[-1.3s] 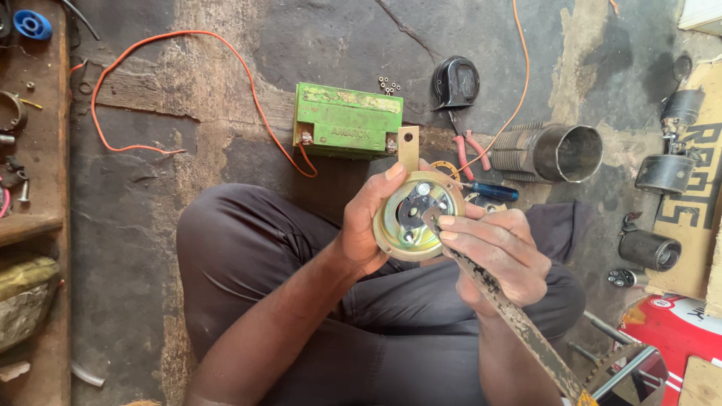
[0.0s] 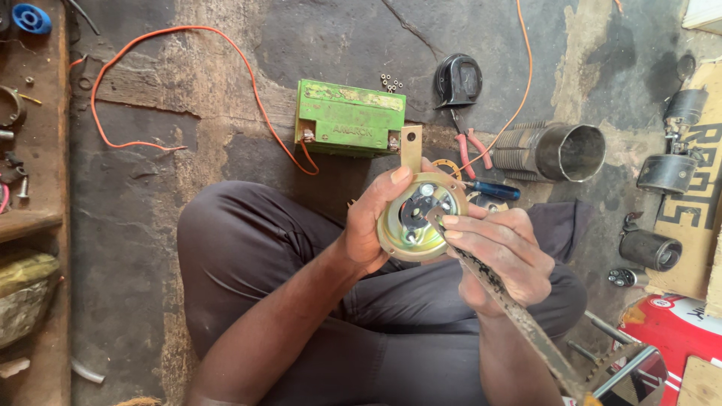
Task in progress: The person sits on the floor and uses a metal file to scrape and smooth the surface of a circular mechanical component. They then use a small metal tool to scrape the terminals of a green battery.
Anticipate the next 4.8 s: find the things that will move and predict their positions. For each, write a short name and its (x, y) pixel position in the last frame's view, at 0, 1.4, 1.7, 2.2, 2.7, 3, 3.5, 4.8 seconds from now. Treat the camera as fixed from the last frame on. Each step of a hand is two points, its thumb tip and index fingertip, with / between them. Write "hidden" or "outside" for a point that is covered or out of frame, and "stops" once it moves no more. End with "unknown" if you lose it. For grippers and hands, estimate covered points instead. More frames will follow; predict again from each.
long orange and black saw blade: (516, 314) (539, 313) (581, 296) (560, 300) (561, 303) (560, 298) (469, 314) (496, 318)
right hand: (450, 239)/(454, 226) (448, 239)/(455, 225) (486, 241)/(490, 219) (450, 224)/(465, 212) (440, 221)/(452, 211) (455, 217)/(464, 204) (431, 218)/(437, 208) (448, 224)/(466, 213)

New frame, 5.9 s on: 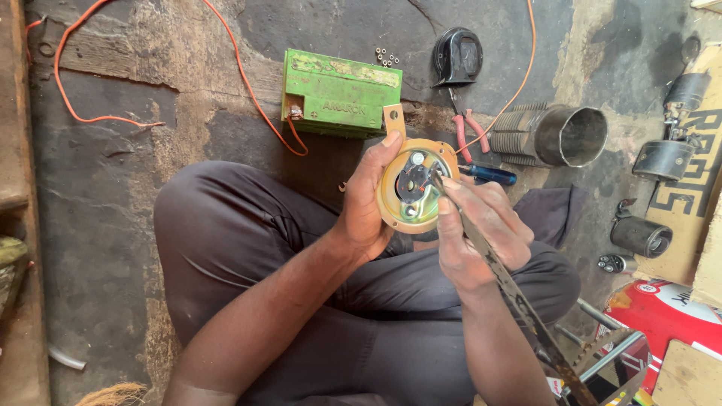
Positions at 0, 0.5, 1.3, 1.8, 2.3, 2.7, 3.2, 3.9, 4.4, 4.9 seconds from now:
round brass horn housing: (416, 185) (414, 185) (417, 182) (413, 178) (418, 184) (410, 176) (424, 148) (424, 215) (391, 201) (379, 193)
long orange and black saw blade: (521, 304) (536, 300) (538, 299) (540, 291) (543, 291) (619, 231) (606, 159) (589, 74) (612, 37) (637, 41)
left hand: (390, 136)/(436, 153) (387, 130)/(434, 148) (377, 124)/(446, 153) (372, 118)/(440, 142) (391, 133)/(446, 150) (369, 118)/(448, 143) (402, 140)/(395, 80) (396, 205)/(401, 187) (372, 188)/(379, 168) (359, 172)/(360, 156)
right hand: (441, 196)/(453, 178) (453, 210)/(469, 187) (489, 224)/(515, 190) (474, 211)/(492, 177) (475, 212)/(492, 178) (518, 194)/(510, 177) (514, 139)/(511, 133) (541, 149)/(546, 137) (542, 149)/(544, 135) (549, 148)/(552, 130)

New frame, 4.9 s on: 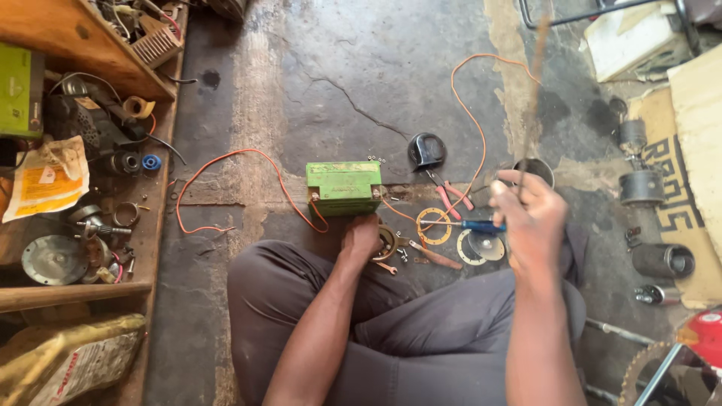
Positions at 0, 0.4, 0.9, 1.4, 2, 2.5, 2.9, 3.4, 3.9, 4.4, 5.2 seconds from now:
round brass horn housing: (382, 242) (372, 235) (373, 227) (375, 217) (374, 215) (368, 210) stops
long orange and black saw blade: (534, 107) (578, 119) (604, 115) (609, 96) (603, 100) (575, 146) (571, 150) (578, 156) (573, 160) (557, 161) (422, 161)
tiny metal contact strip: (421, 261) (421, 261) (421, 261) (421, 261) (421, 261) (421, 261) (421, 261) (421, 261) hidden hidden (403, 212)
left hand: (377, 234)/(379, 222) (373, 233)/(369, 209) (364, 222)/(366, 206) (366, 206)/(368, 196) (366, 202)/(363, 193) (364, 207)/(359, 197) (387, 218)/(402, 209) (385, 217)/(392, 213) (415, 237)/(416, 234) (413, 241)/(410, 241) (397, 226)/(410, 220)
right hand: (495, 188)/(499, 175) (516, 191)/(516, 179) (520, 198)/(527, 180) (520, 194)/(528, 180) (518, 194)/(525, 180) (522, 193)/(529, 181) (523, 186)/(532, 174) (528, 188)/(536, 176) (526, 185)/(533, 174) (516, 184)/(522, 172) (448, 201)/(457, 178)

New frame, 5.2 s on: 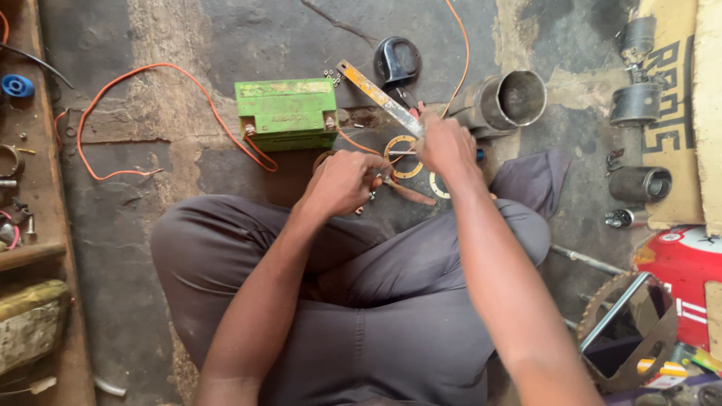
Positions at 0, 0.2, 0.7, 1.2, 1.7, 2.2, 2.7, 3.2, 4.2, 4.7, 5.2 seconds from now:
long orange and black saw blade: (384, 101) (378, 95) (390, 118) stops
green battery: (287, 113) (287, 113) (287, 113) (287, 113) (297, 121) (301, 129) (304, 133) (299, 137) (305, 132) (310, 122) (302, 115)
small rusty metal file: (413, 195) (413, 195) (397, 192) (389, 152) (330, 172) (331, 163) (343, 159) (310, 165) (348, 143) (339, 149) (342, 142)
tiny metal contact strip: (378, 173) (373, 165) (363, 157) (252, 89) (269, 98) (267, 111) (279, 130) (261, 100) hidden hidden (328, 133)
left hand: (372, 183)/(384, 172) (371, 172)/(384, 166) (368, 156)/(367, 153) (254, 88)/(256, 81) (271, 99)/(271, 94) (271, 112)/(270, 110) (282, 131)/(283, 128) (263, 103)/(260, 98) (301, 132)/(295, 110) (318, 145)/(307, 116) (325, 137)/(328, 126)
right hand: (421, 141)/(425, 112) (417, 127)/(424, 108) (403, 195)/(407, 181) (396, 176)/(398, 175) (336, 184)/(343, 177) (338, 175)/(343, 171) (342, 167)/(349, 164) (326, 151)/(317, 149) (350, 147)/(344, 153) (346, 148)/(338, 161) (352, 147)/(341, 151)

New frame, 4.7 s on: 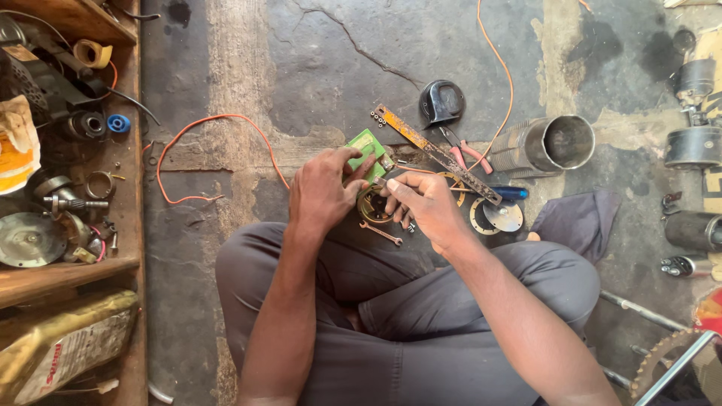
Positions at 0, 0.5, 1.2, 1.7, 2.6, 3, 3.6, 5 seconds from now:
small rusty metal file: (385, 186) (388, 180) (387, 179) (400, 170) (380, 174) (380, 170) (371, 172) (368, 183)
tiny metal contact strip: hidden (377, 173) (382, 169) (378, 170) (372, 171) (372, 170) (364, 181) hidden
left hand: (365, 181)/(356, 154) (373, 175)/(376, 165) (376, 175)/(383, 157) (356, 183)/(344, 163) (366, 170)/(359, 172) (366, 189)/(363, 177) (358, 182)/(348, 161) (349, 197)/(377, 180)
right hand: (392, 185)/(383, 197) (398, 185)/(387, 188) (394, 183)/(388, 183) (410, 167)/(400, 175) (385, 174)/(379, 183) (388, 174)/(380, 183) (374, 182)/(373, 192) (365, 190)/(363, 199)

